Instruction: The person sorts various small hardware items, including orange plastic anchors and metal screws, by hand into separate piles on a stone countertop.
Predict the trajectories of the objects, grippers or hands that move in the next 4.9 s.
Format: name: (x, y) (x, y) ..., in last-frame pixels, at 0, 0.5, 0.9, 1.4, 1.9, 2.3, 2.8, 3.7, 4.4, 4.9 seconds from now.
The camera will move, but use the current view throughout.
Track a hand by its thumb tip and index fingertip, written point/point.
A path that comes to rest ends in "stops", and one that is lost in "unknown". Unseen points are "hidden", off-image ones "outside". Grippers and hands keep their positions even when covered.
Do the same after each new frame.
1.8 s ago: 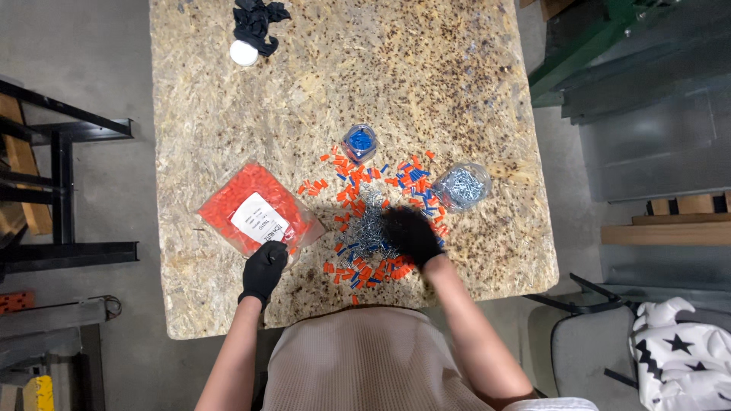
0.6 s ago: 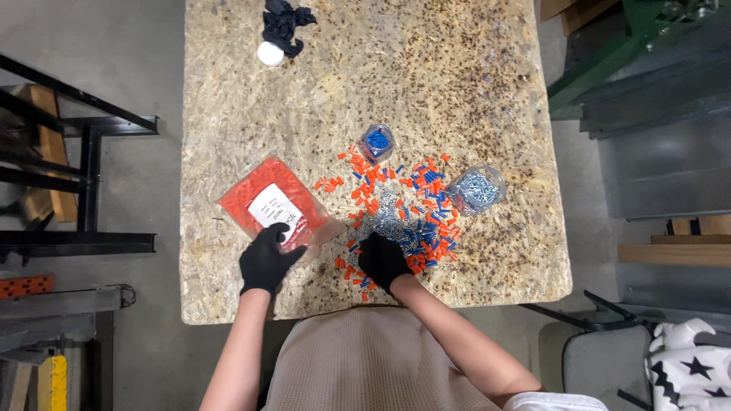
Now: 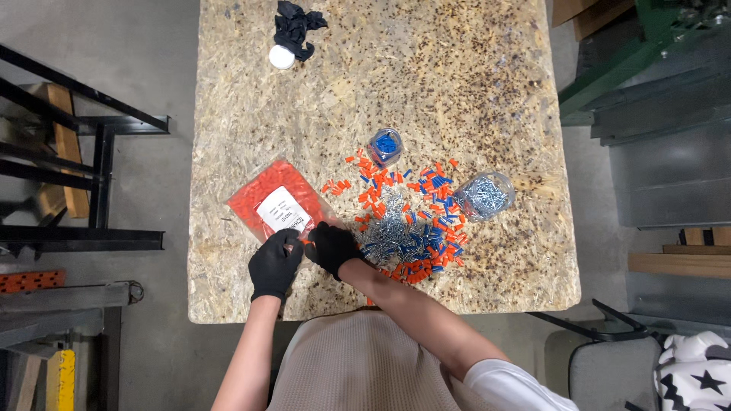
left hand: (300, 244)/(294, 236) (312, 256)/(302, 249) (311, 250)/(301, 245) (316, 251)/(300, 256) (315, 250)/(300, 256) (314, 250)/(301, 256) (316, 251)/(301, 256) (315, 252)/(301, 258) (306, 244)/(292, 253) (299, 244)/(287, 253)
right hand: (305, 248)/(317, 243) (324, 254)/(332, 252) (327, 239)/(336, 242) (391, 186)/(389, 169) (387, 193)/(394, 188) (388, 146)/(396, 141) (406, 224)/(406, 212) (501, 189)/(504, 182) (349, 254)/(347, 245) (347, 246)/(347, 247)

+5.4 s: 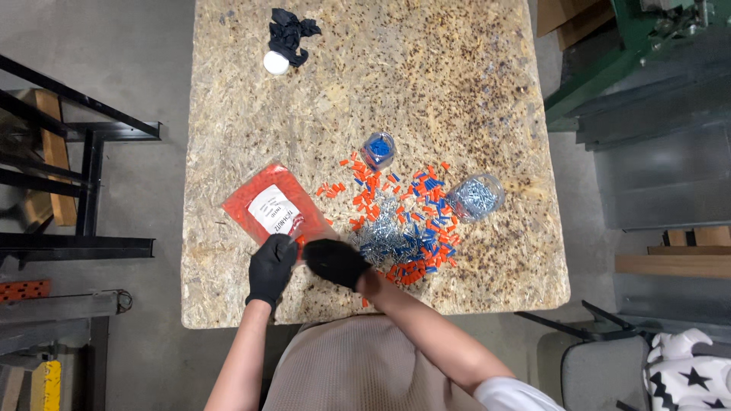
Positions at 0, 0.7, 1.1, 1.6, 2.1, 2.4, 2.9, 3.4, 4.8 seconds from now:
left hand: (295, 241)/(290, 249) (303, 253)/(301, 254) (303, 251)/(301, 253) (307, 254)/(301, 253) stops
right hand: (326, 249)/(316, 250) (353, 189)/(356, 181) (359, 186)/(363, 188) (401, 159)/(399, 162) (407, 226)/(409, 218) (412, 226)/(415, 226) (404, 233)/(409, 231) (400, 238)/(403, 236) (479, 197)/(485, 192)

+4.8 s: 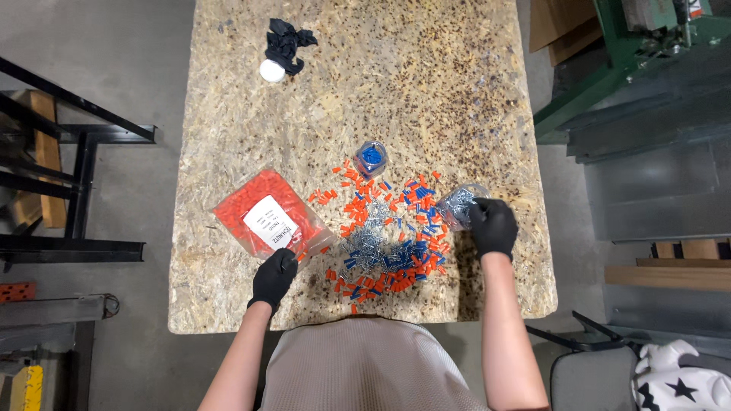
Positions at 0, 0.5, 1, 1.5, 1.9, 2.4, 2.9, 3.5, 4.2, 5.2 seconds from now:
left hand: (298, 261)/(294, 261) (298, 260)/(295, 260) (279, 252)/(280, 253) (271, 249)/(278, 260) (279, 247)/(282, 253) (295, 262)/(294, 257) (301, 258)/(295, 254) (299, 259)/(294, 263) (298, 258)/(296, 260) (299, 260)/(294, 256)
right hand: (467, 206)/(474, 202) (395, 237)/(400, 221) (337, 282)/(332, 272) (321, 272)/(333, 281) (288, 257)/(287, 247) (361, 234)/(363, 226) (339, 260)/(350, 260) (341, 263)/(346, 260) (390, 186)/(392, 178) (438, 226)/(429, 225)

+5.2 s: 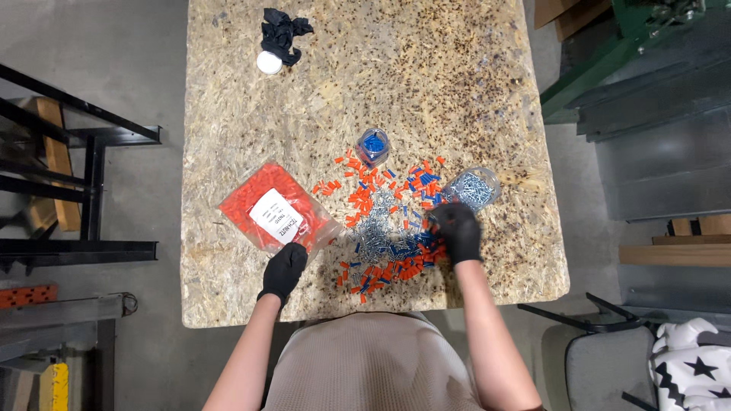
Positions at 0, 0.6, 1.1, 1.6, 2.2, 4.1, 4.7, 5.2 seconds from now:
left hand: (305, 251)/(301, 247) (311, 248)/(304, 251) (319, 248)/(302, 229) (300, 230)/(296, 232) (294, 234)/(288, 231) (372, 180)/(363, 173) (383, 173)/(375, 179) (353, 276)/(349, 270)
right hand: (444, 211)/(435, 210) (391, 226)/(389, 217) (350, 226)/(351, 223) (345, 224)/(343, 220) (302, 251)/(307, 251) (437, 248)/(429, 240) (423, 237)/(423, 227) (424, 243)/(430, 243)

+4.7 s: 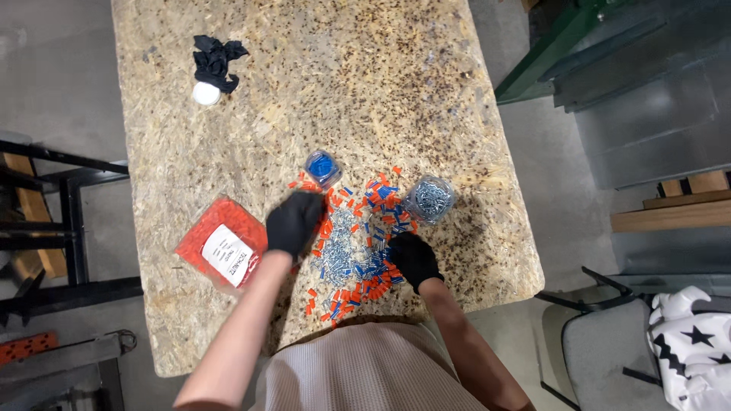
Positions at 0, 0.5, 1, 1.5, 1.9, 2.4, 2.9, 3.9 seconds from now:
left hand: (322, 201)/(317, 206) (313, 306)/(311, 298) (299, 315)/(291, 303) (313, 310)/(312, 299) (264, 288)/(262, 282) (298, 302)/(295, 293) (304, 307)/(305, 298) (302, 307)/(303, 300)
right hand: (388, 249)/(387, 238) (386, 258)/(393, 256) (443, 203)/(450, 194) (367, 268)/(368, 261) (346, 266)/(356, 258) (328, 258)/(331, 253) (319, 271)/(324, 268) (336, 198)/(347, 204)

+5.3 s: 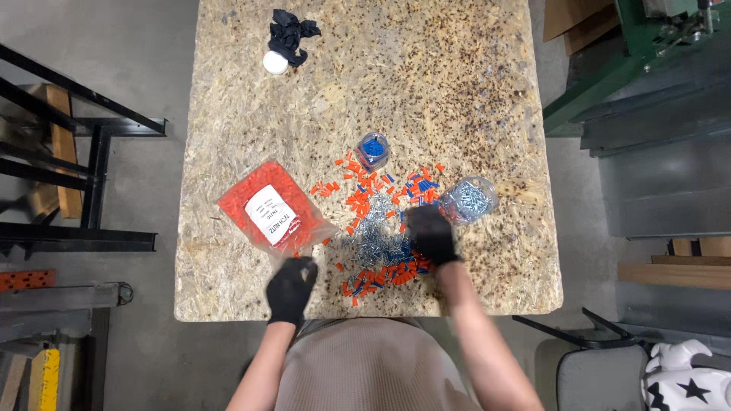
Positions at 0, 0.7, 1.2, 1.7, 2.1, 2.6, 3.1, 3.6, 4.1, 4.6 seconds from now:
left hand: (318, 267)/(314, 264) (286, 241)/(281, 243) (300, 244)/(285, 257) (302, 241)/(293, 256) (303, 244)/(293, 259) (304, 246)/(290, 259) (309, 254)/(299, 259) (306, 253)/(299, 256) (306, 253)/(300, 254) (298, 246)/(292, 255)
right hand: (415, 217)/(416, 210) (294, 257)/(302, 252) (381, 221)/(382, 214) (396, 223)/(395, 212) (387, 174)/(389, 172) (420, 184)/(418, 182) (405, 216)/(407, 210) (408, 212)/(408, 205) (459, 192)/(457, 190) (368, 226)/(365, 220)

